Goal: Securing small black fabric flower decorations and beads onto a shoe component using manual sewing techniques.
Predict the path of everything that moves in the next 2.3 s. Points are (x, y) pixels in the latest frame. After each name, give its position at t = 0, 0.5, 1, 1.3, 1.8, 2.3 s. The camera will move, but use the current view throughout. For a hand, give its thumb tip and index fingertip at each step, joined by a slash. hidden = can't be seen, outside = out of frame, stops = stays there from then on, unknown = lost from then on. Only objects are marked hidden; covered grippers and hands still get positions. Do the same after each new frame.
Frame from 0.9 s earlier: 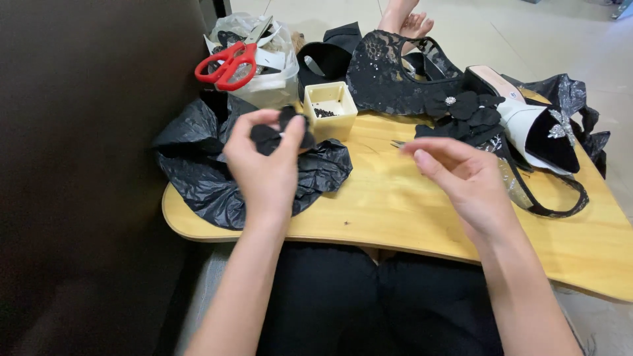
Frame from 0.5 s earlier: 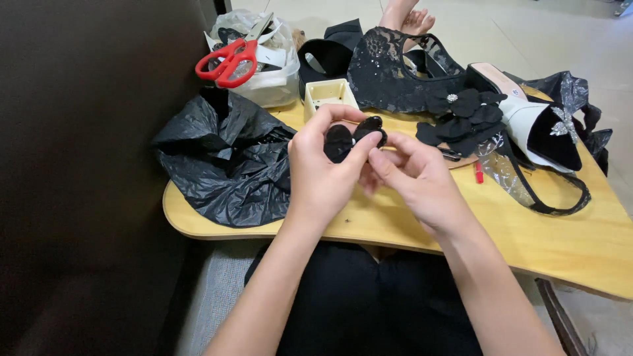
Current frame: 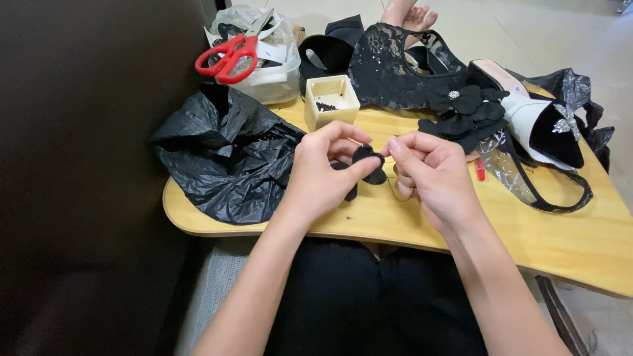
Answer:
black fabric flower: (363, 169) (395, 199) (359, 180) (354, 179) (358, 179) (359, 183)
sewing needle with black thread: (385, 152) (401, 159) (378, 156) stops
left hand: (372, 165)/(368, 142) (396, 176)/(399, 170) (372, 156)/(371, 152) stops
right hand: (389, 141)/(382, 152) (399, 133)/(393, 144) (385, 160)/(383, 161) (382, 162)/(381, 164) (386, 159)/(384, 162) (388, 159)/(388, 162)

